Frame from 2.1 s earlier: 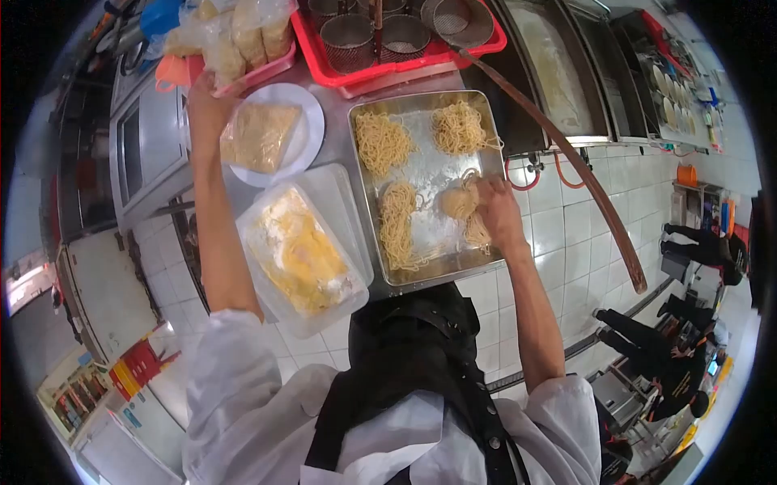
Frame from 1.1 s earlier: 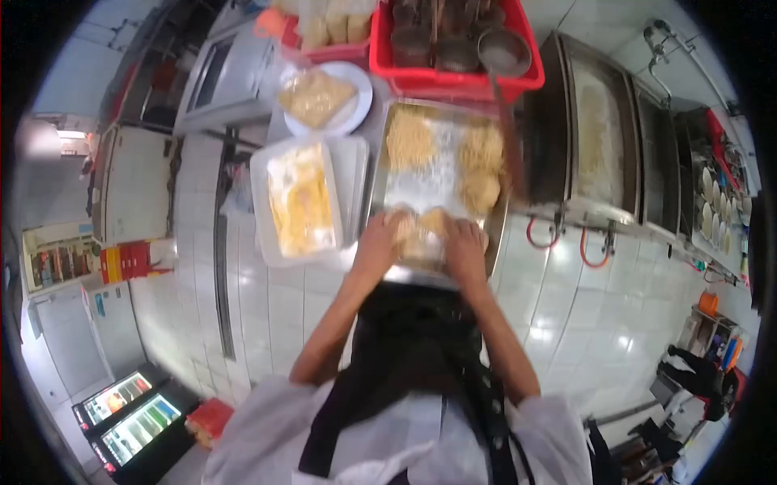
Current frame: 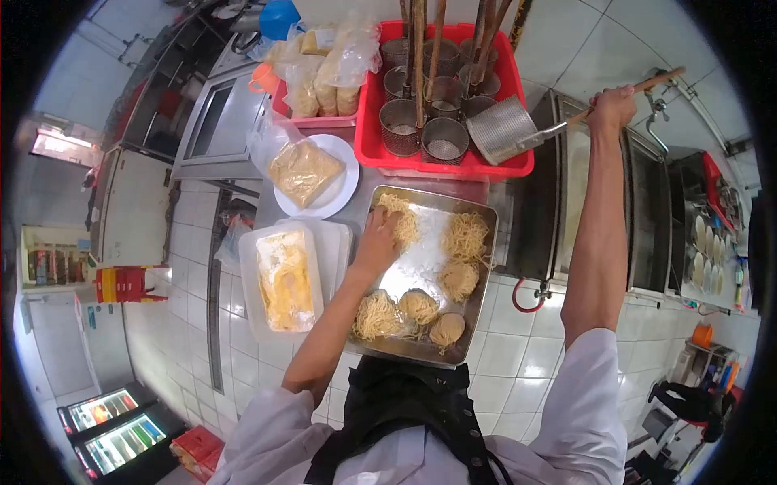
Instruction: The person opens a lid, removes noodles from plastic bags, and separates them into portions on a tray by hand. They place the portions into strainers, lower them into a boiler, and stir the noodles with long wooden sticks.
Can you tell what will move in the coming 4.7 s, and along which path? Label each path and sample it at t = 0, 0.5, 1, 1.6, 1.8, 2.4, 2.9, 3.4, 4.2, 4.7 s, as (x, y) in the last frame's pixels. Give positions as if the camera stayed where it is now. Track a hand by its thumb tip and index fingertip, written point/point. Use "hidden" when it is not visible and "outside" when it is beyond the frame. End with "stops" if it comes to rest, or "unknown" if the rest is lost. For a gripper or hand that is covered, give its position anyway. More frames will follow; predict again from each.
metal noodle strainer with long wooden handle: (501, 130) (490, 144) stops
portion of yellow noodles: (466, 235) (466, 235) (452, 214) (449, 214) (465, 213) (451, 225) (470, 225) (457, 243) (441, 143) (436, 142)
portion of yellow noodles: (398, 219) (400, 221) (414, 233) (377, 245) (377, 245) (377, 245) (377, 245) (377, 245) (377, 245) (388, 234)
left hand: (399, 244)/(400, 214) (396, 239)/(401, 212) (393, 244)/(402, 229) (448, 247)/(438, 195) (462, 241)/(461, 210) (455, 258)/(460, 208) (447, 255)/(448, 228) (422, 220)/(424, 211) (422, 125)/(444, 130) (368, 231)/(372, 231)
right hand: (621, 83)/(610, 87) (530, 106)/(529, 104) (466, 237)/(463, 219) (470, 220)/(462, 198) (479, 200)/(479, 190) (474, 241)/(461, 208) (486, 220)/(477, 200) (466, 244)/(454, 224) (451, 128)/(449, 121) (399, 250)/(392, 234)

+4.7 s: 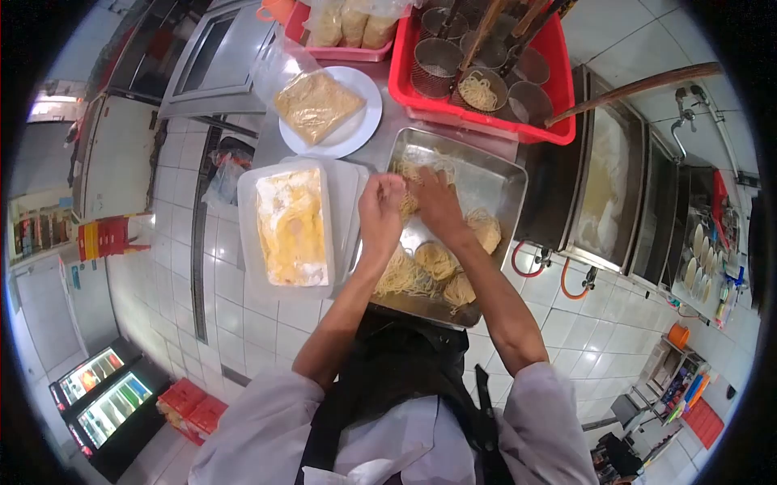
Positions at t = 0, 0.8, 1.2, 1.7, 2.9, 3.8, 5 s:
portion of yellow noodles: (416, 184) (438, 178) (424, 182) (417, 194) (436, 66) stops
portion of yellow noodles: (483, 233) (483, 233) (483, 233) (483, 233) (483, 233) (470, 233) (476, 209)
portion of yellow noodles: (435, 259) (435, 259) (435, 259) (435, 259) (435, 259) (435, 259) (430, 199)
left hand: (397, 179)/(400, 179) (452, 196)/(449, 165) (431, 203)/(430, 182) (408, 217)/(406, 185) (434, 32)/(448, 37) (447, 202)/(451, 173) (421, 213)/(431, 182)
right hand: (421, 202)/(415, 184) (510, 161)/(499, 125) (517, 158)/(497, 132) (437, 207)/(426, 170) (438, 49)/(441, 44) (474, 250)/(478, 221) (477, 233)/(481, 212)

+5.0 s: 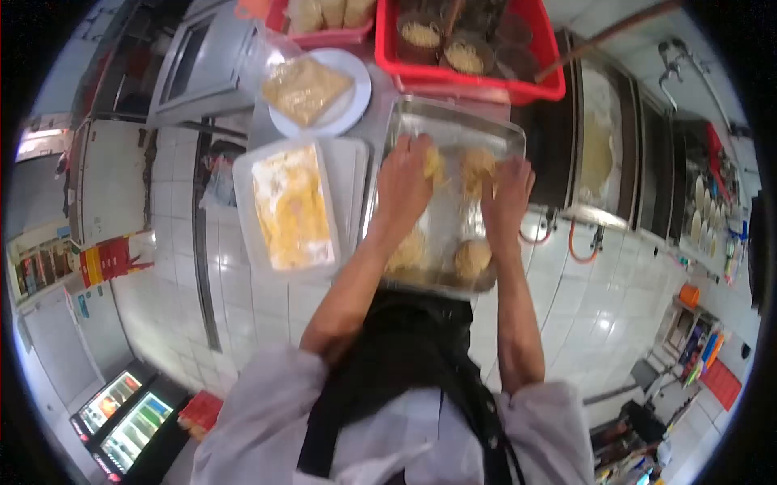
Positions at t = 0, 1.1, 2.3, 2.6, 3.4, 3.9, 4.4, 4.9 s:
portion of yellow noodles: (478, 171) (465, 167) (472, 166) (480, 176) (482, 172) (483, 173) (489, 172) (498, 175)
portion of yellow noodles: (431, 164) (419, 148) (434, 169) (424, 160) (411, 158) stops
left hand: (423, 178)/(430, 145) (419, 174)/(429, 139) (421, 191)/(424, 158) (417, 162)/(420, 125) (474, 170)/(488, 161) (478, 193)/(476, 166) (472, 192)/(473, 165) (483, 197)/(488, 166)
right hand: (482, 195)/(484, 173) (488, 188)/(489, 160) (485, 201)/(487, 172) (488, 181)/(493, 162) (518, 158)/(511, 128) (507, 176)/(501, 147) (534, 149)/(534, 137) (520, 143)/(519, 137)

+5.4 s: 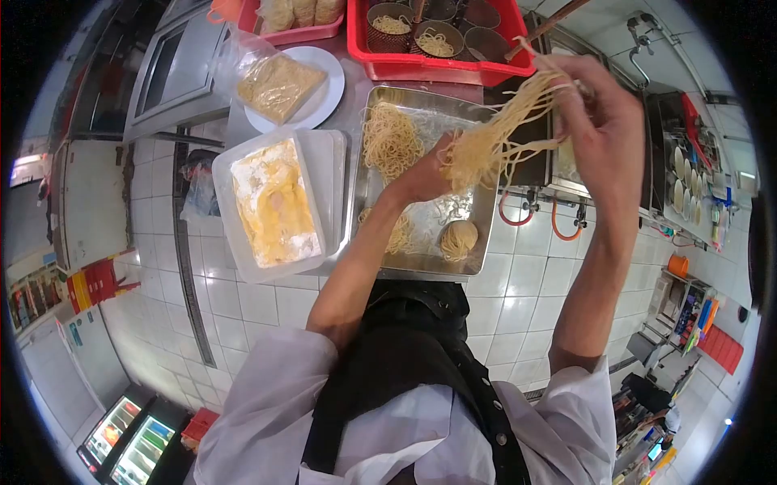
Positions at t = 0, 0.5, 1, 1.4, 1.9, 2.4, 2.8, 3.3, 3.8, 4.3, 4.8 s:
portion of yellow noodles: (488, 143) (478, 143) (498, 129) (499, 135) (485, 142) (471, 154) (485, 137) (474, 149) (493, 135) (497, 146) (513, 124)
left hand: (470, 169)/(476, 140) (473, 158)/(481, 124) (458, 170)/(467, 146) (478, 187)/(476, 126) (467, 172)/(470, 155) (452, 170)/(458, 151) (483, 161)/(480, 131) (476, 148)/(479, 122) (477, 154)/(482, 132) (474, 140)/(477, 124) (493, 153)/(482, 124)
right hand: (555, 80)/(540, 64) (505, 131)/(491, 103) (550, 94)/(548, 85) (529, 112)/(517, 94) (548, 119)/(535, 84) (504, 142)/(496, 122) (543, 103)/(553, 90) (511, 130)/(507, 118) (543, 114)/(530, 79) (543, 98)/(537, 105) (593, 43)/(581, 45)

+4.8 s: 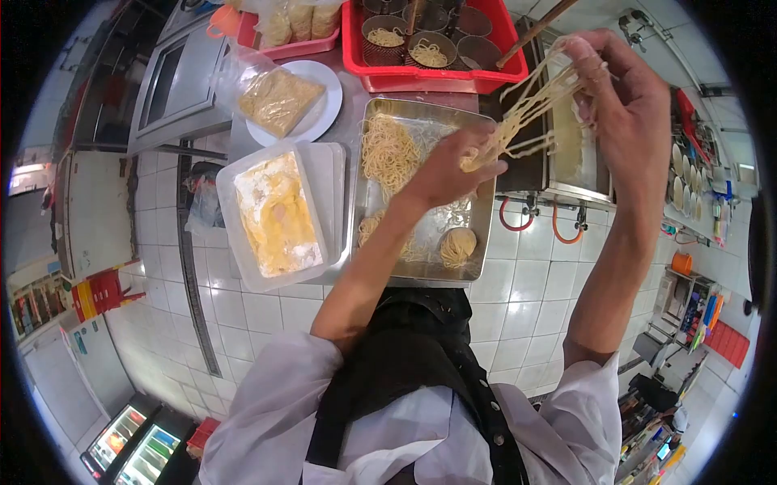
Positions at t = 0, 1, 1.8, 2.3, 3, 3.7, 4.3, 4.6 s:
portion of yellow noodles: (504, 131) (446, 193) (472, 56) (486, 51) (484, 48) (474, 58) stops
portion of yellow noodles: (391, 153) (391, 153) (391, 153) (391, 153) (391, 153) (391, 153) (394, 139) (427, 159)
left hand: (487, 160)/(476, 132) (424, 199)/(427, 189) (465, 31)/(490, 46) (479, 35)/(479, 49) (488, 58)/(492, 69) (455, 76)/(450, 73) (399, 162)/(399, 133) (412, 174)/(411, 152)
right hand: (574, 46)/(564, 50) (457, 203)/(439, 169) (475, 55)/(466, 31) (500, 26)/(488, 11) outside (499, 35)/(496, 29) (493, 36)/(486, 31) (504, 94)/(499, 82)

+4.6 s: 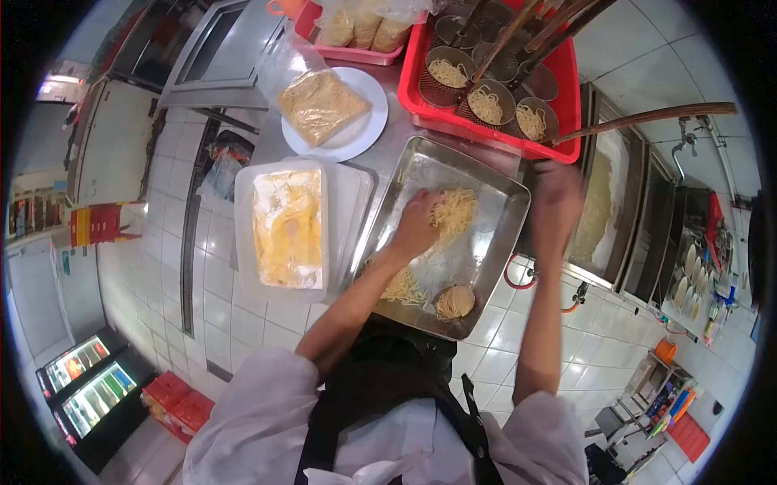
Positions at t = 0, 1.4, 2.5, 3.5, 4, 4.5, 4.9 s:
portion of yellow noodles: (452, 213) (452, 251) (490, 248) (477, 268) (484, 258) (479, 244) (438, 233)
left hand: (433, 224)/(439, 202) (455, 246)/(478, 212) (460, 240)/(470, 208) (481, 253)/(481, 235) (471, 238)/(476, 203) (473, 251)/(476, 219) (465, 210)/(464, 187)
right hand: (549, 179)/(548, 164) (462, 253)/(462, 215) (610, 210)/(600, 179) (511, 234)/(518, 225) (534, 223)/(532, 196) (519, 217)/(517, 186) (457, 245)/(461, 235)

